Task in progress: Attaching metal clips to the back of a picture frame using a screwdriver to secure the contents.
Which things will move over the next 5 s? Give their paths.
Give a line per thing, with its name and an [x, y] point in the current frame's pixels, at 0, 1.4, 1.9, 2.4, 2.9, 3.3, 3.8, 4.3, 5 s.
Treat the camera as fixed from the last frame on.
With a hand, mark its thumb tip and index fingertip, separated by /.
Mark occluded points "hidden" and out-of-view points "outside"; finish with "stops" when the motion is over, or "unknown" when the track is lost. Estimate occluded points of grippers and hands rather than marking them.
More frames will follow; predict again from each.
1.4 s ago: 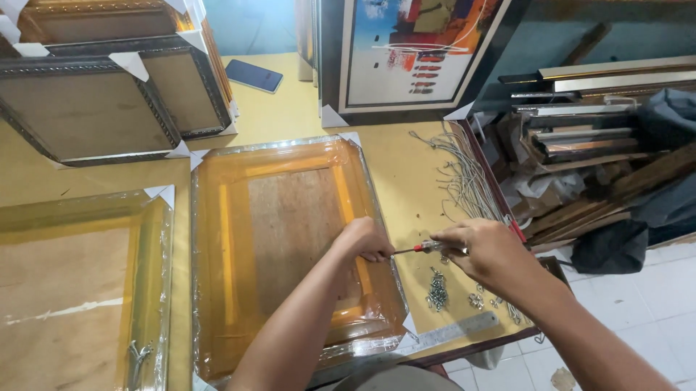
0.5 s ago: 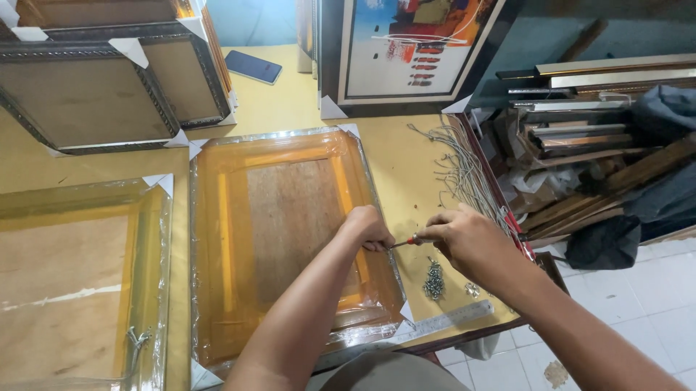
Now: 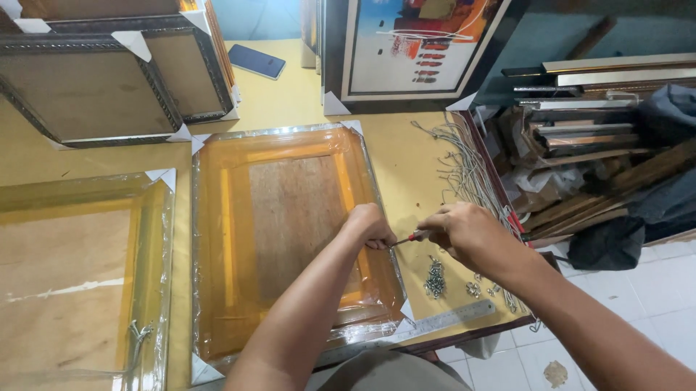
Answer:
right hand: [429, 236]/[420, 234] [416, 224]/[436, 233] [414, 226]/[434, 238] [418, 237]/[433, 242] [422, 228]/[433, 232] [419, 242]/[419, 248] [424, 236]/[416, 237] [438, 241]/[414, 243] [419, 236]/[419, 244]

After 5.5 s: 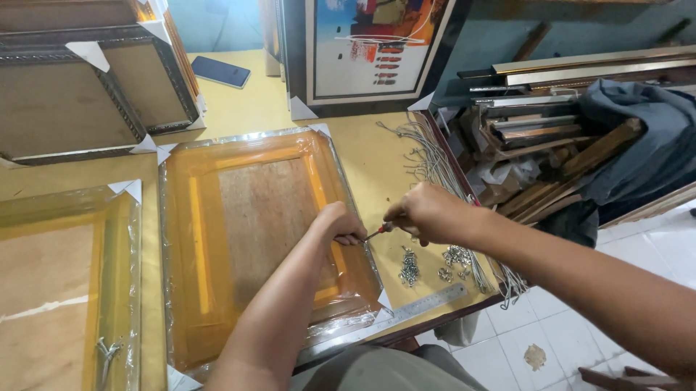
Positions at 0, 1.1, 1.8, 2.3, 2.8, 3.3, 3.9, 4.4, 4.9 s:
right hand: [397, 225]/[390, 230] [398, 215]/[389, 212] [402, 227]/[398, 221] [400, 229]/[397, 222] [402, 229]/[394, 225] [408, 226]/[395, 226] [382, 227]/[380, 232] [410, 226]/[386, 209] [380, 216]/[401, 214]

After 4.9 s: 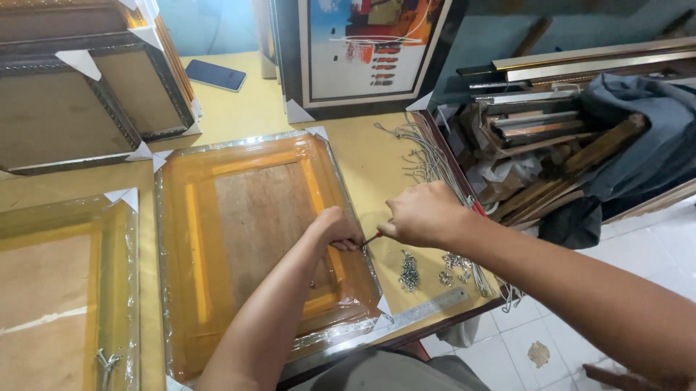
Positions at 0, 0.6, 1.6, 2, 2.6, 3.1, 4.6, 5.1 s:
right hand: [380, 223]/[401, 219] [403, 240]/[385, 216] [393, 221]/[411, 226] [388, 228]/[380, 228] [389, 231]/[390, 237] [392, 229]/[380, 224] [407, 239]/[389, 216] [383, 227]/[403, 223]

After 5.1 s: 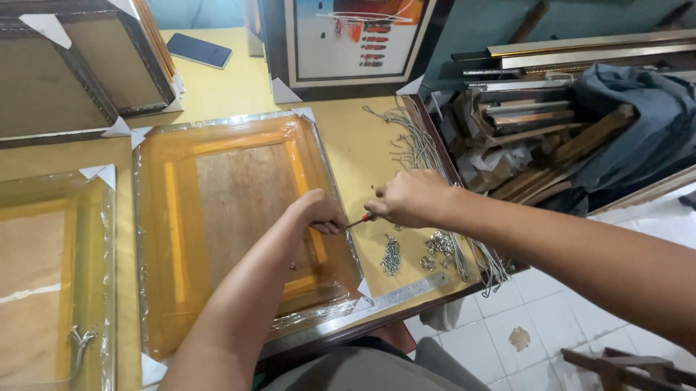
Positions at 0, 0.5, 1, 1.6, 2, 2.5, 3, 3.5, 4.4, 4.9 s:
right hand: [362, 207]/[384, 204] [369, 203]/[392, 217] [360, 194]/[376, 197] [369, 206]/[383, 190] [373, 210]/[370, 215] [379, 210]/[375, 209] [371, 216]/[371, 212] [375, 217]/[365, 224] [362, 215]/[364, 217] [365, 220]/[364, 220]

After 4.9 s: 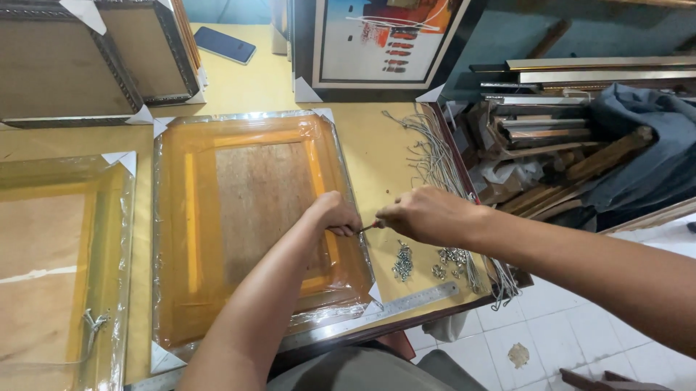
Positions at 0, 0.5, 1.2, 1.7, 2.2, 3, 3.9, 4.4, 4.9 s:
screwdriver with clear and red handle: [381, 223] [384, 222] [383, 219] [381, 219] [388, 220] [384, 217] [381, 215] stops
right hand: [387, 223]/[385, 224] [395, 222]/[384, 226] [384, 212]/[386, 221] [385, 211]/[382, 219] [394, 210]/[400, 221] [383, 210]/[393, 220] [403, 209]/[380, 217] [404, 201]/[371, 200] [390, 205]/[388, 191]

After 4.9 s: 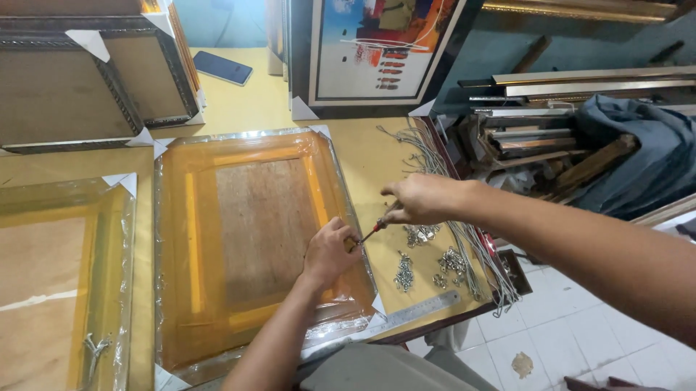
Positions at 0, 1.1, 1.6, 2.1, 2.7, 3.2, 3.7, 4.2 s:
right hand: [387, 218]/[385, 205] [378, 208]/[386, 223] [384, 214]/[392, 222] [381, 228]/[375, 238] [385, 220]/[379, 231] [394, 206]/[383, 222] [369, 218]/[385, 210] [372, 208]/[375, 216]

